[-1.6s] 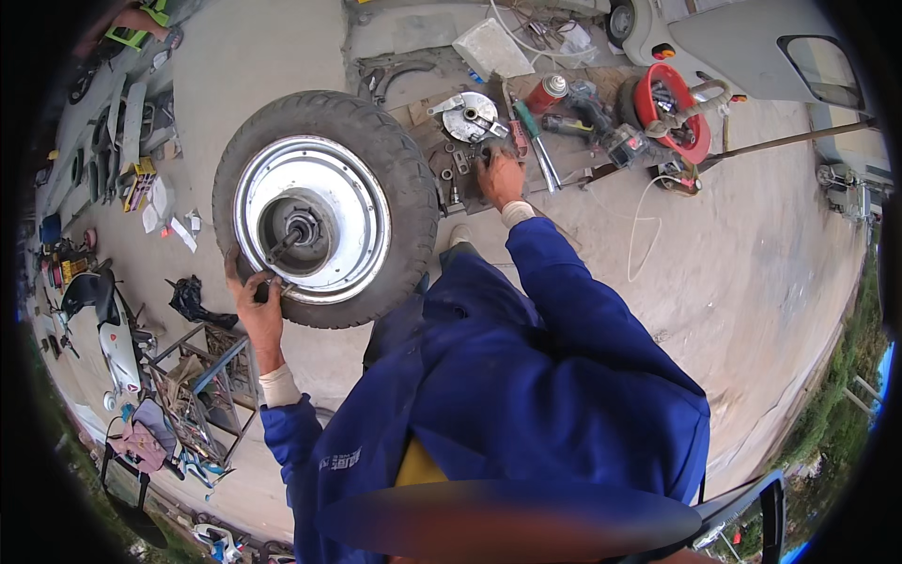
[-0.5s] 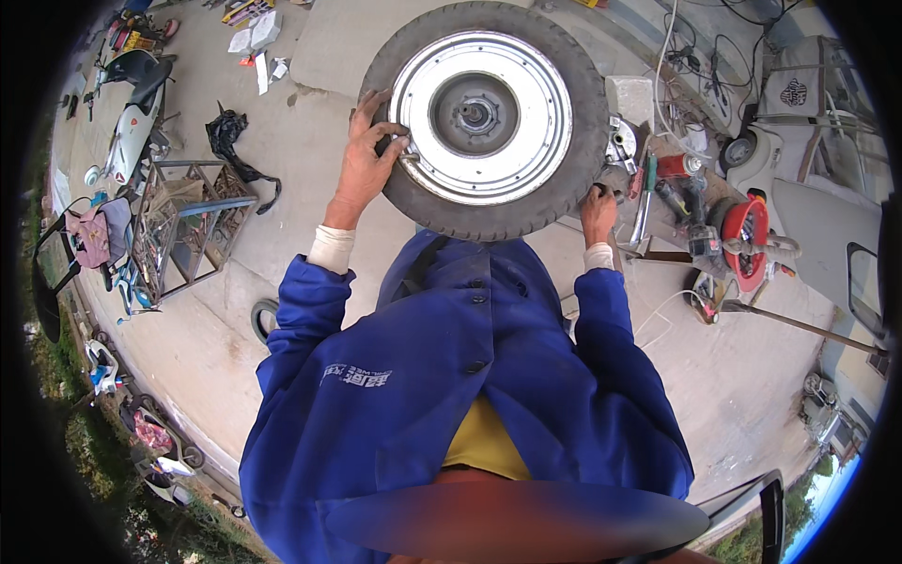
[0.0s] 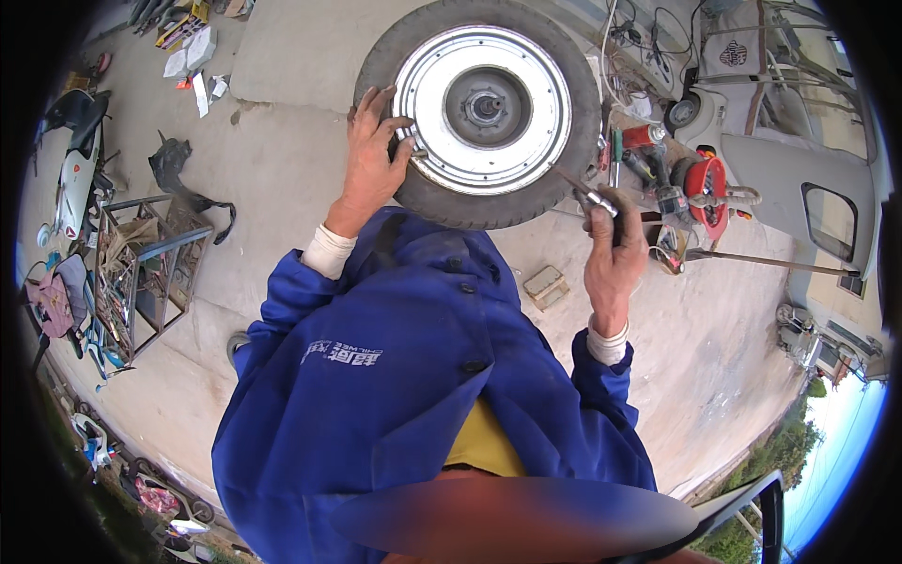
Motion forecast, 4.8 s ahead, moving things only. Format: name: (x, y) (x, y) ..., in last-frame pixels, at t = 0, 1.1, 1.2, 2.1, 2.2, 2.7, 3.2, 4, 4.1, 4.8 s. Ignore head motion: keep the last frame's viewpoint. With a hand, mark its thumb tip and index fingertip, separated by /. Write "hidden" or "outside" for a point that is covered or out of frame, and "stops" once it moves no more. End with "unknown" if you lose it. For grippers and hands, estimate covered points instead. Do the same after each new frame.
wheel with black tire and silver hub motor: (481, 110) (467, 110) (466, 111) (461, 111) (461, 111) (462, 110) (461, 110) (482, 108) (481, 105) (468, 101)
chrome socket with screwdriver bit: (591, 195) (440, 133) (442, 132) (438, 130) (444, 130) (444, 125) (443, 128) (448, 121) (442, 119) (443, 92)
left hand: (409, 140)/(408, 124) (425, 149)/(413, 105) (425, 149)/(413, 104) (436, 150)/(420, 106) (436, 149)/(419, 105) (435, 148)/(422, 105) (433, 148)/(417, 104) (424, 117)/(407, 109) (423, 113)/(408, 105) (416, 95)/(416, 84)
right hand: (595, 207)/(601, 190) (442, 145)/(447, 127) (444, 142)/(458, 131) (440, 143)/(449, 125) (448, 140)/(459, 123) (442, 135)/(466, 120) (437, 137)/(459, 122) (458, 130)/(466, 115) (449, 126)/(454, 113) (438, 84)/(458, 71)

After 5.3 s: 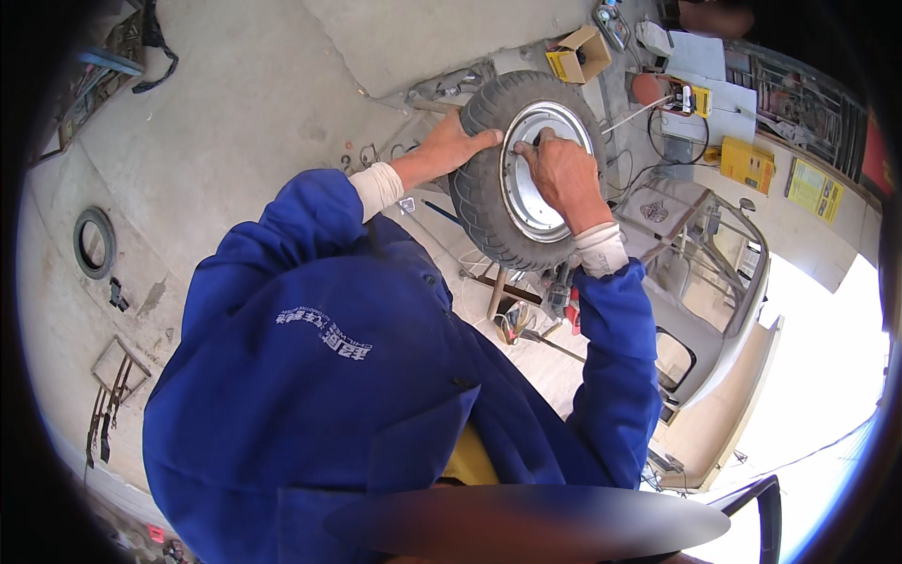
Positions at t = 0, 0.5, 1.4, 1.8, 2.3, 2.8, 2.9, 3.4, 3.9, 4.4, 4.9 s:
chrome socket with screwdriver bit: (527, 151) (526, 155) (512, 169) stops
left hand: (497, 135)/(489, 121) (501, 137)/(494, 122) (490, 149)/(459, 122) (489, 143)/(470, 123) (488, 143)/(467, 121) (492, 144)/(464, 116) (491, 144)/(461, 116) (491, 145)/(464, 115) (492, 142)/(466, 116) (493, 142)/(468, 118) (487, 138)/(460, 115)
right hand: (524, 145)/(544, 148) (521, 158)/(536, 146) (517, 176)/(524, 171) (510, 164)/(531, 162) (514, 164)/(530, 159) (525, 162)/(533, 158) (519, 167)/(530, 158) (509, 165)/(526, 157) (514, 153)/(528, 152) (517, 157)/(531, 156) (511, 172)/(524, 171)

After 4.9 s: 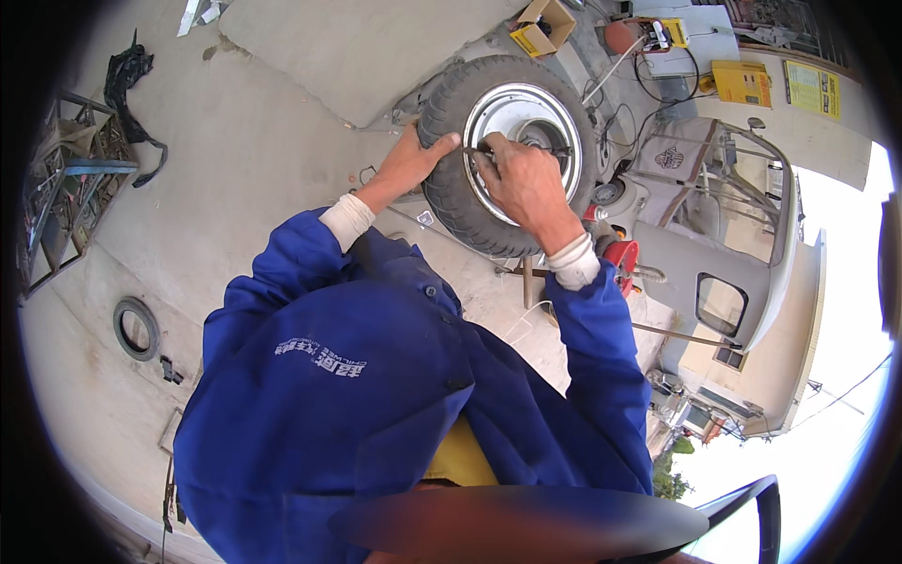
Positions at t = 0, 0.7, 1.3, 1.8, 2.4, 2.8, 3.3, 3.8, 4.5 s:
wheel with black tire and silver hub motor: (514, 154) (533, 159) (515, 156) stops
chrome socket with screwdriver bit: (482, 151) (596, 217) (585, 188) (573, 191) (571, 181) (574, 175) (563, 171) stops
left hand: (454, 134)/(428, 121) (492, 202)/(495, 148) (526, 211)/(538, 196) (533, 203)/(543, 192) (531, 199)/(540, 191) (532, 197)/(541, 192) (532, 194)/(540, 190) (533, 200)/(540, 193) (532, 201)/(538, 192)
right hand: (480, 159)/(495, 153) (589, 202)/(587, 203) (581, 179)/(582, 178) (566, 189)/(576, 184) (566, 183)/(577, 176) (564, 181)/(577, 173) (555, 177)/(569, 171) (558, 179)/(566, 169) (555, 175)/(572, 174)

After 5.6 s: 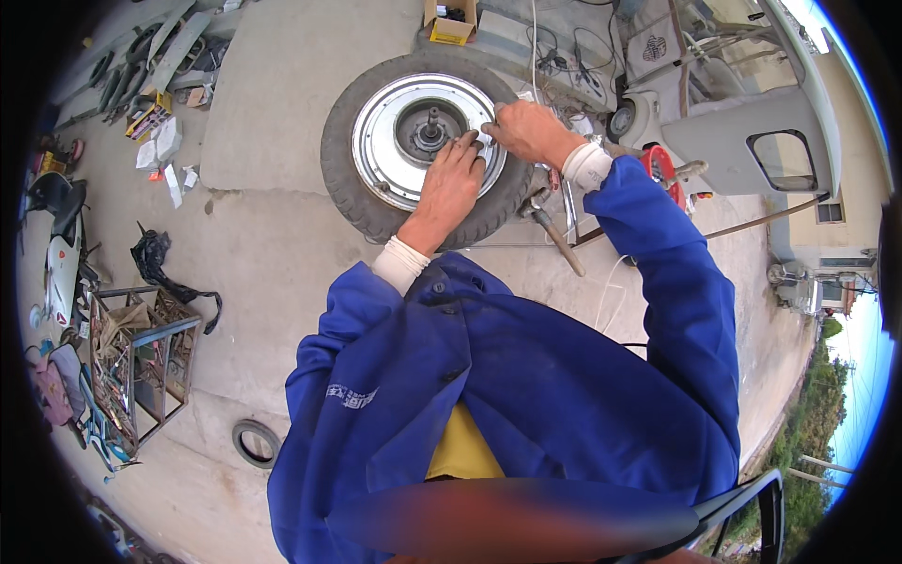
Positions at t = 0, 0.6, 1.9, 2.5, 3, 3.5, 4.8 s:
left hand: (477, 173)/(478, 161) (470, 178)/(467, 166) (469, 183)/(466, 162) (469, 183)/(467, 163) (470, 184)/(466, 165) (455, 175)/(439, 144) (434, 133)/(428, 124)

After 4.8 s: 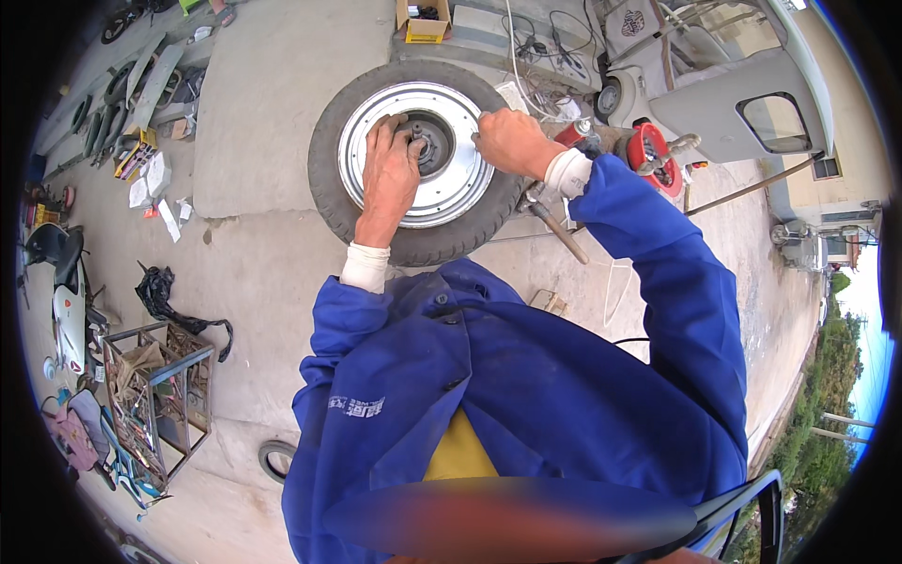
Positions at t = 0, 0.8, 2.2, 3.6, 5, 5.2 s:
chrome socket with screwdriver bit: (481, 128) (477, 114) (516, 191) (550, 158) (513, 155) (502, 165)
left hand: (418, 143)/(411, 134) (431, 176)/(405, 143) (428, 182)/(367, 136) (437, 173)/(388, 130) (435, 208)/(429, 189) (452, 198)/(453, 182)
right hand: (479, 143)/(491, 137) (471, 116)/(481, 107) (513, 188)/(513, 189) (536, 161)/(537, 161) (512, 169)/(498, 144) (502, 173)/(498, 151)

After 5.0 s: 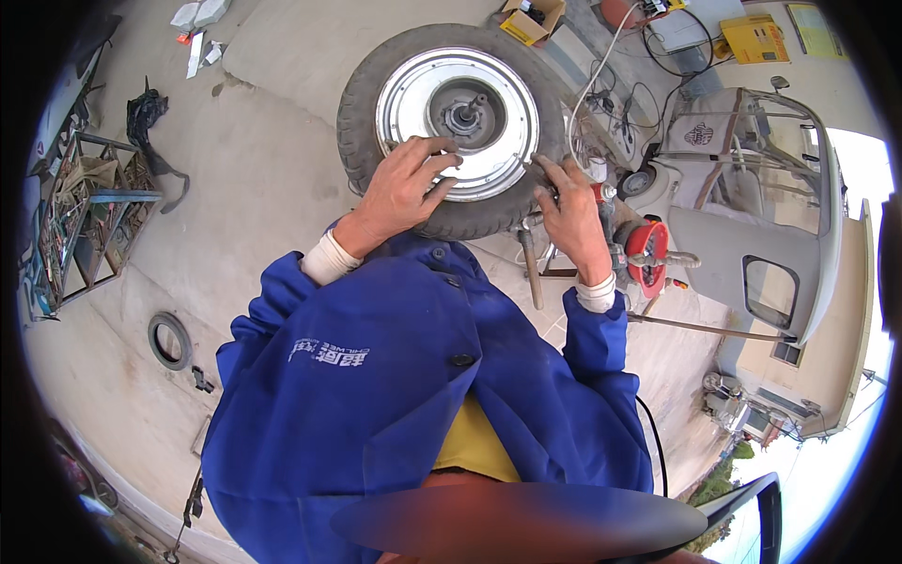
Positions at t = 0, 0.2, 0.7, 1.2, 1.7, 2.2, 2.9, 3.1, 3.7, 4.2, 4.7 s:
chrome socket with screwdriver bit: (545, 178) (532, 181) (505, 171) (495, 170) (495, 165) (482, 160) (488, 163) stops
left hand: (448, 181)/(456, 160) (467, 182)/(479, 168) (477, 173)/(488, 165) (479, 177)/(487, 164) (479, 176)/(487, 157) (476, 171)/(476, 163) (483, 177)/(487, 162) (480, 178)/(485, 166) stops
right hand: (537, 189)/(539, 160) (527, 188)/(536, 166) (503, 180)/(509, 162) (494, 183)/(499, 158) (486, 181)/(500, 155) (484, 174)/(496, 154) (501, 177)/(513, 163) (495, 179)/(508, 162) stops

